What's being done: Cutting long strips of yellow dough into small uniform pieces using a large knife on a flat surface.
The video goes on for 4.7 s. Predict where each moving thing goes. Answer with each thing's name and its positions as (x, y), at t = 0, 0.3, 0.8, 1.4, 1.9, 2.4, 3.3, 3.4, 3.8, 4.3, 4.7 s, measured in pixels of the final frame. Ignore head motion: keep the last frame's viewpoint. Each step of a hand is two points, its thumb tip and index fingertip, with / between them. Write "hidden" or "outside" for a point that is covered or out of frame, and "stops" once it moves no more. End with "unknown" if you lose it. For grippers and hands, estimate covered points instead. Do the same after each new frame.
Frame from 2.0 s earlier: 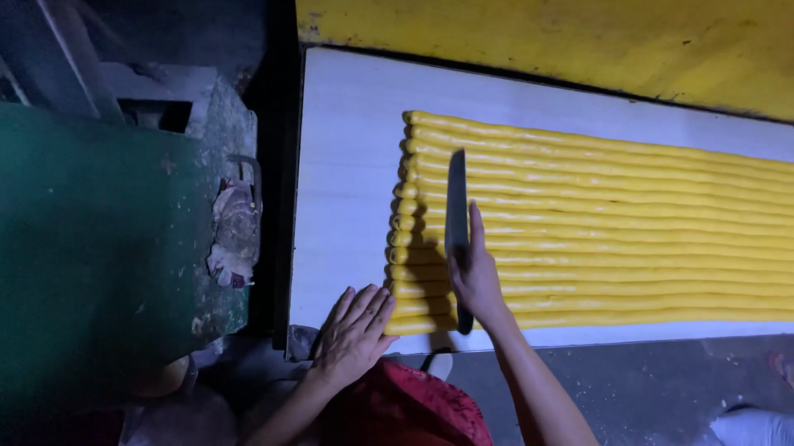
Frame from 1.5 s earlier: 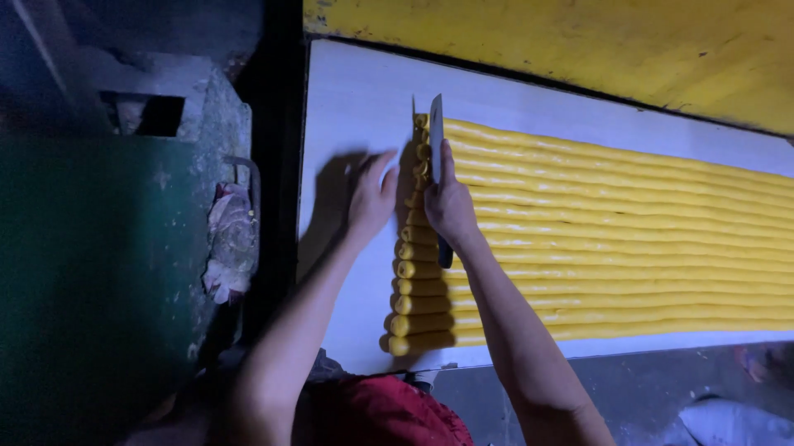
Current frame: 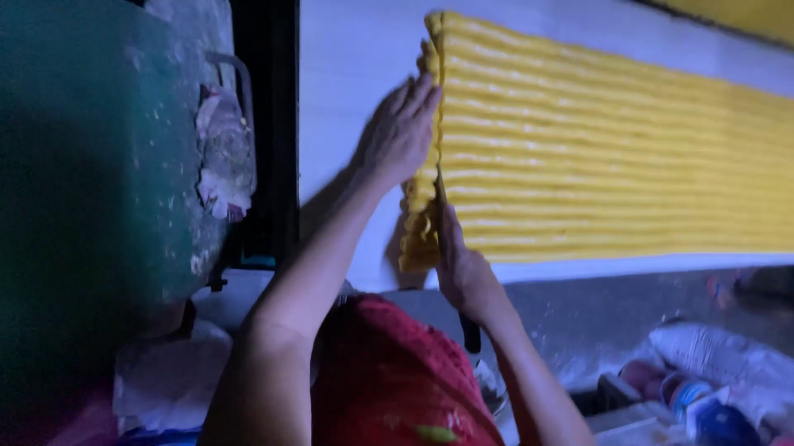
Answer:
large knife with black handle: (447, 242) (452, 256) (457, 307) (486, 266) (432, 182) (427, 177) (432, 257) (434, 257) (432, 302) (432, 326) (562, 387)
clump of yellow dough trimmings: hidden hidden hidden hidden hidden hidden (407, 230) (407, 230) (407, 230) (407, 230) (408, 254)
left hand: (432, 125)/(440, 91) (417, 264)/(432, 220) (423, 280)/(440, 237) (386, 194)/(389, 182) (408, 129)/(410, 113) (411, 137)/(408, 127) (412, 177)/(414, 165) (414, 210)/(415, 204) (410, 220)/(412, 212) (414, 263)/(412, 255) (385, 266)/(395, 257)
right hand: (446, 264)/(448, 207) (442, 265)/(447, 207) (453, 316)/(456, 262) (483, 282)/(494, 219) (421, 188)/(426, 133) (416, 188)/(423, 135) (426, 266)/(427, 212) (427, 267)/(427, 213) (427, 324)/(431, 258) (426, 335)/(428, 272) (555, 412)/(581, 344)

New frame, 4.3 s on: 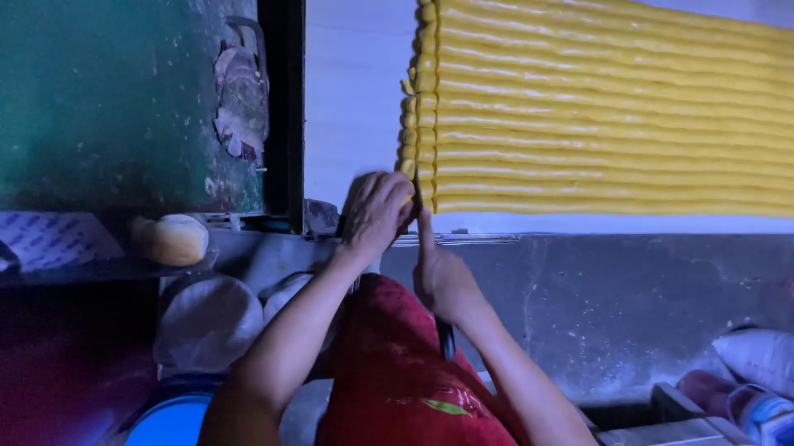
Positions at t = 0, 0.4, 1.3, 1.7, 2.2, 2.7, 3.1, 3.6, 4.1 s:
large knife with black handle: (429, 260) (559, 317) (547, 262) (556, 259) (551, 264) (538, 255) (539, 257) (537, 272) (533, 275)
clump of yellow dough trimmings: (407, 167) (404, 185) (401, 150) (397, 169) (384, 189) (371, 181) (385, 129) (402, 68) (418, 10)
left hand: (413, 199)/(410, 191) (384, 200)/(394, 191) (426, 115)/(411, 100) (413, 141)/(395, 140) (373, 174)/(385, 147) (371, 196)/(380, 166) (394, 143)/(377, 149) outside (447, 19)/(426, 9)
right hand: (423, 268)/(426, 209) (552, 343)/(578, 271) (540, 278)/(571, 236) (551, 275)/(575, 229) (548, 279)/(566, 236) (537, 273)/(553, 226) (535, 270)/(555, 226) (528, 289)/(558, 251) (524, 287)/(556, 253)

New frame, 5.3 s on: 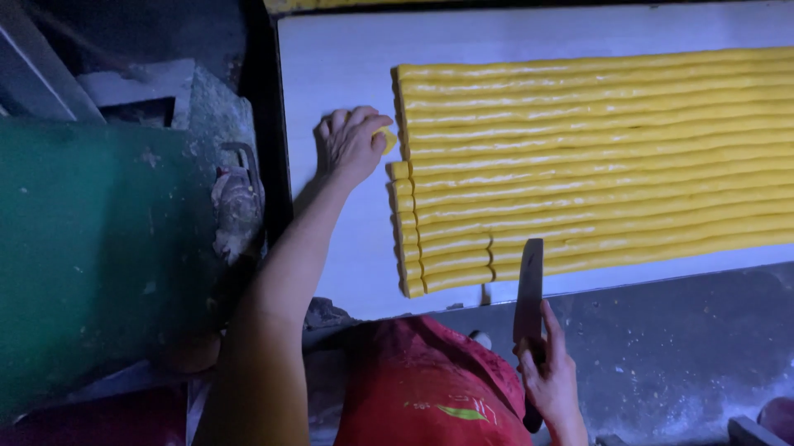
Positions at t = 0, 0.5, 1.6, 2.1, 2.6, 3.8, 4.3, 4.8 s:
large knife with black handle: (528, 331) (523, 318) (431, 129) (426, 106) (440, 163) (492, 386) (474, 186) (448, 126)
clump of yellow dough trimmings: (380, 139) (375, 126) (334, 112) stops
left hand: (379, 137)/(391, 126) (382, 127)/(380, 105) (389, 115)/(388, 97) (407, 79)/(411, 64) (417, 124)/(416, 94) (443, 285)/(444, 267) (421, 247)/(413, 223) (429, 86)/(429, 58)
right hand: (527, 349)/(547, 303) (517, 331)/(537, 295) (425, 143)/(434, 94) (414, 117)/(415, 70) (429, 179)/(431, 125) (492, 405)/(479, 337) (468, 205)/(481, 153) (435, 144)/(443, 91)

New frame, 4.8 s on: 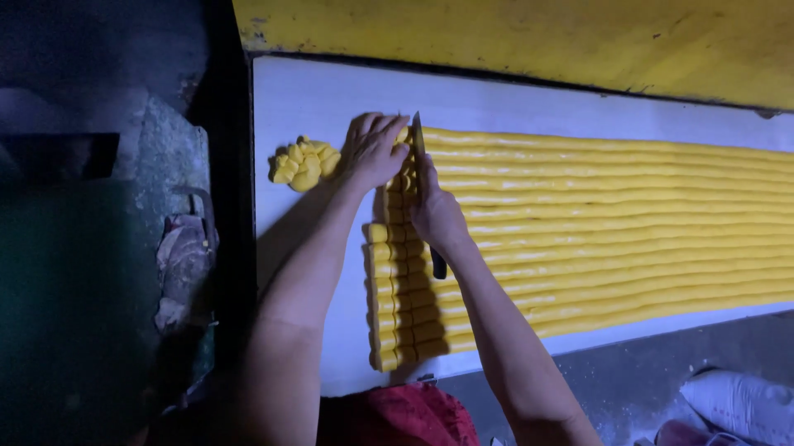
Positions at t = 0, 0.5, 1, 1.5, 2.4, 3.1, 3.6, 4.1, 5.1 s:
large knife with black handle: (426, 193) (433, 227) (439, 300) (453, 386) (441, 193) (448, 234) (457, 309) (468, 396) (456, 193)
left hand: (408, 147)/(409, 119) (407, 148)/(408, 128) (415, 241)/(417, 214) (420, 366)/(429, 333) (422, 150)/(423, 118) (424, 160)/(425, 129) (434, 267)/(436, 249) (429, 355)/(445, 331) (435, 152)/(437, 128)
right hand: (412, 209)/(423, 158) (427, 235)/(427, 193) (438, 310)/(433, 258) (450, 399)/(445, 339) (432, 201)/(443, 160) (447, 240)/(442, 192) (454, 319)/(449, 266) (465, 406)/(459, 349) (452, 204)/(456, 160)

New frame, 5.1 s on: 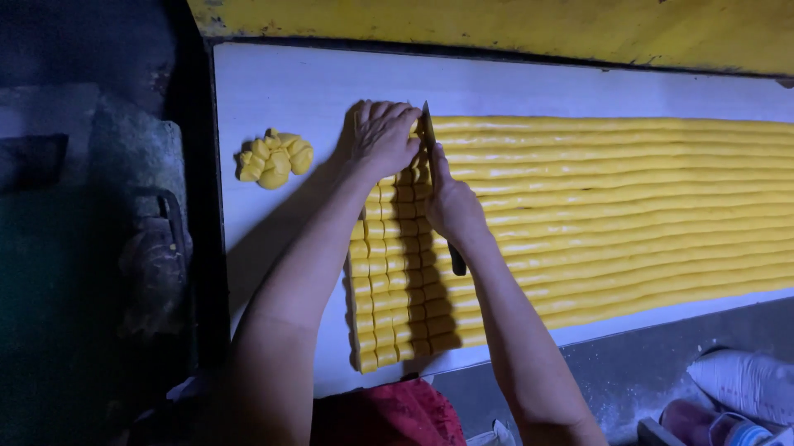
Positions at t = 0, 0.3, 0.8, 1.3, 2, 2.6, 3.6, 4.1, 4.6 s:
large knife with black handle: (438, 186) (441, 195) (453, 325) (468, 395) (464, 211) (450, 164) (472, 341) (581, 427) (479, 204)
left hand: (417, 141)/(419, 113) (415, 142)/(414, 120) (420, 206)/(422, 186) (442, 336)/(444, 318) (406, 219)/(410, 199) (421, 142)/(430, 116) (440, 357)/(450, 317) (442, 338)/(446, 317) (428, 200)/(431, 179)
right hand: (434, 198)/(438, 149) (436, 206)/(432, 153) (447, 333)/(447, 278) (465, 403)/(457, 342) (459, 228)/(473, 178) (440, 171)/(442, 124) (468, 347)/(466, 292) outside/(600, 392) (471, 220)/(487, 170)

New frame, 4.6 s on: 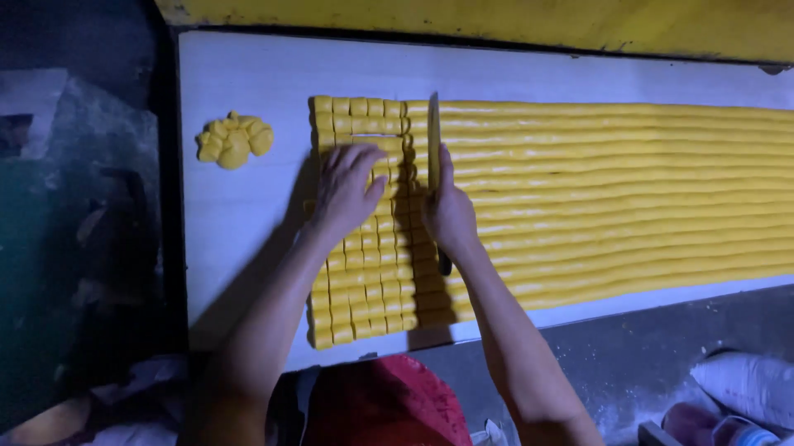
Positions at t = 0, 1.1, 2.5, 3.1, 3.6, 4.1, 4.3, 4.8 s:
large knife with black handle: (437, 182) (434, 210) (459, 224) (441, 160) (451, 220) (458, 316) (457, 311) (515, 277)
left hand: (386, 179)/(387, 157) (413, 177)/(419, 158) (399, 225)/(400, 206) (421, 122)/(420, 103) (428, 146)/(428, 116) (436, 248)/(436, 226) (422, 325)/(437, 288) (440, 308)/(442, 282)
right hand: (429, 199)/(443, 148) (430, 215)/(428, 171) (455, 240)/(467, 192) (433, 166)/(437, 123) (447, 230)/(446, 177) (455, 324)/(453, 273) (447, 328)/(452, 267) (501, 307)/(531, 249)

